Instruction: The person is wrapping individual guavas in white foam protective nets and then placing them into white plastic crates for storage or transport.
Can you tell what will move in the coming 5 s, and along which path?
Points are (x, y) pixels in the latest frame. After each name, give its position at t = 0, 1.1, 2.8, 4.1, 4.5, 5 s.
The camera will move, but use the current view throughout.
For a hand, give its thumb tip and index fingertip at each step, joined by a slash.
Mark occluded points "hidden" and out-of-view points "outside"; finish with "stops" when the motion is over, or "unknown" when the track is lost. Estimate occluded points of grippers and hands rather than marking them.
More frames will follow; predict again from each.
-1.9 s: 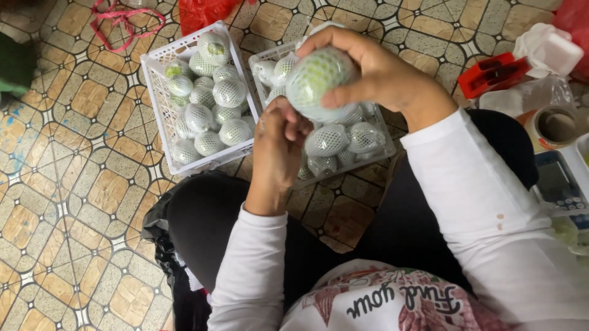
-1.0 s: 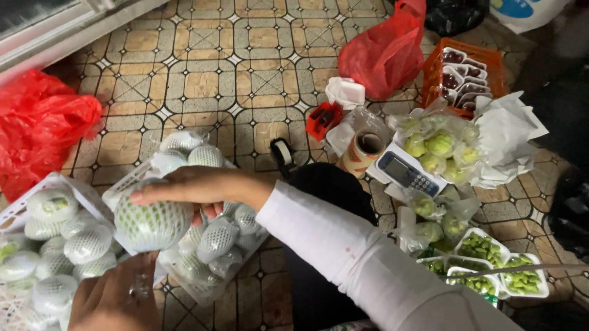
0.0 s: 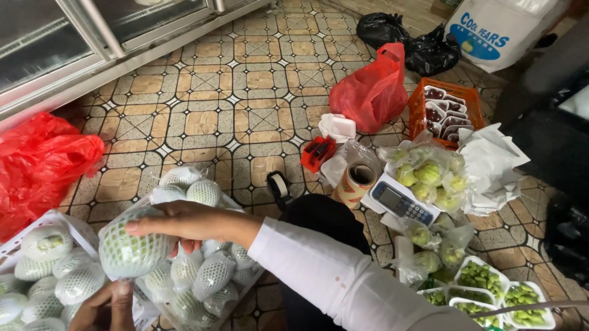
green guava in foam net and plastic: (135, 244) (154, 227) outside (77, 266) (75, 266) (69, 277)
left hand: (123, 283)/(120, 280) (131, 277)/(128, 280) outside/(23, 291) (49, 270)/(96, 237) (48, 271)/(96, 238) (28, 302)/(99, 246)
right hand: (135, 231)/(135, 228) (139, 214)/(154, 234) (296, 177)/(305, 183) (290, 193)/(290, 196) (284, 201)/(285, 206) (284, 211)/(289, 216)

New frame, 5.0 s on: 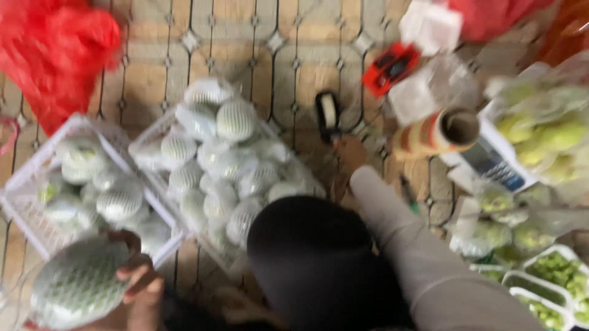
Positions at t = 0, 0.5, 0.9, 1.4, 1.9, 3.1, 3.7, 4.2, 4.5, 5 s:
green guava in foam net and plastic: (80, 280) (111, 259) (145, 296) outside outside (73, 206) (62, 193) stops
pale guava in foam net and plastic: (219, 202) (219, 202) (219, 202) (219, 202) (219, 202) (219, 202) (219, 202) (211, 189) (147, 210) outside
left hand: (30, 328)/(110, 239) (74, 305)/(106, 251) outside/(105, 271) outside/(78, 323) outside (44, 216)/(68, 209) (184, 166)/(174, 168) (228, 197)/(199, 194) (101, 228)/(156, 186) outside
right hand: (335, 142)/(339, 147) (303, 122)/(310, 131) (111, 292)/(95, 287) outside outside (288, 65)/(267, 58) unknown

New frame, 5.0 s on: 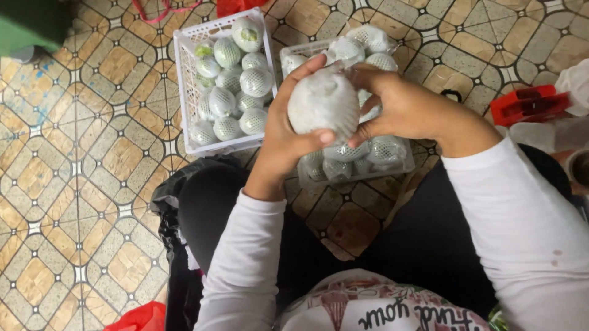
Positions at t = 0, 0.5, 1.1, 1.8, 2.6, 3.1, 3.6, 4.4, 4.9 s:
pale guava in foam net and plastic: (323, 106) (315, 97) (327, 99) (328, 101) (334, 100) (318, 95) (357, 128) (342, 119) (323, 99)
left hand: (334, 135)/(322, 61) (340, 115)/(304, 71) (350, 119)/(315, 76) (343, 120)/(315, 83) (349, 118)/(324, 79) (340, 114)/(302, 74) (362, 146)/(354, 102) (309, 99)/(321, 108) (288, 95)/(301, 86)
right hand: (346, 147)/(324, 87) (336, 96)/(348, 91) (375, 64)/(377, 71) (404, 54)/(393, 65) (417, 36)/(429, 47) (465, 17)/outside (362, 93)/(363, 95) (342, 145)/(324, 92) (348, 151)/(331, 56)

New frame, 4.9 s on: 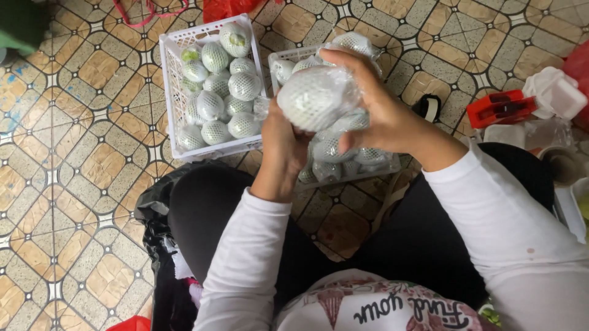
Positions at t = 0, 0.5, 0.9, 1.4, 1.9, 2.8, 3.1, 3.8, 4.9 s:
pale guava in foam net and plastic: (316, 98) (313, 62) (350, 69) (356, 70) (348, 67) (362, 64) stops
left hand: (280, 96)/(293, 87) (264, 82)/(276, 113) (298, 93)/(307, 126) (314, 102)/(318, 119) (320, 95)/(315, 99) (331, 99)/(336, 98) (331, 101)/(320, 90) (320, 93)/(311, 83) (323, 92)/(324, 83)
right hand: (344, 145)/(325, 55) (350, 104)/(346, 47) (364, 107)/(339, 41) (374, 118)/(342, 21) (361, 59)/(328, 58) (373, 52)/(353, 47) (367, 59)/(344, 55) (359, 69)/(347, 50) (365, 59)/(349, 51)

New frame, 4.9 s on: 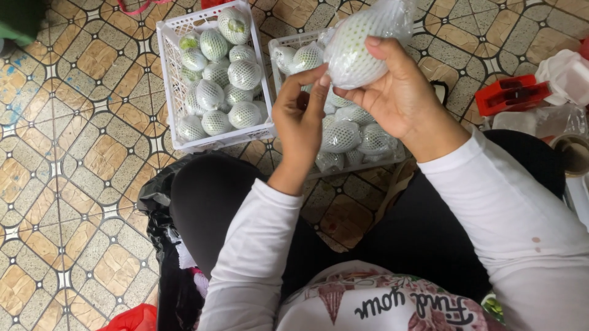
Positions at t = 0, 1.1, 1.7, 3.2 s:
pale guava in foam net and plastic: (363, 49) (315, 86) (305, 59) (302, 56)
left hand: (325, 80)/(326, 71) (309, 128)/(306, 87) (303, 73)/(301, 39) (297, 64)/(299, 44)
right hand: (369, 43)/(353, 36) (438, 143)/(438, 72) (455, 136)/(456, 132) (432, 135)/(434, 138)

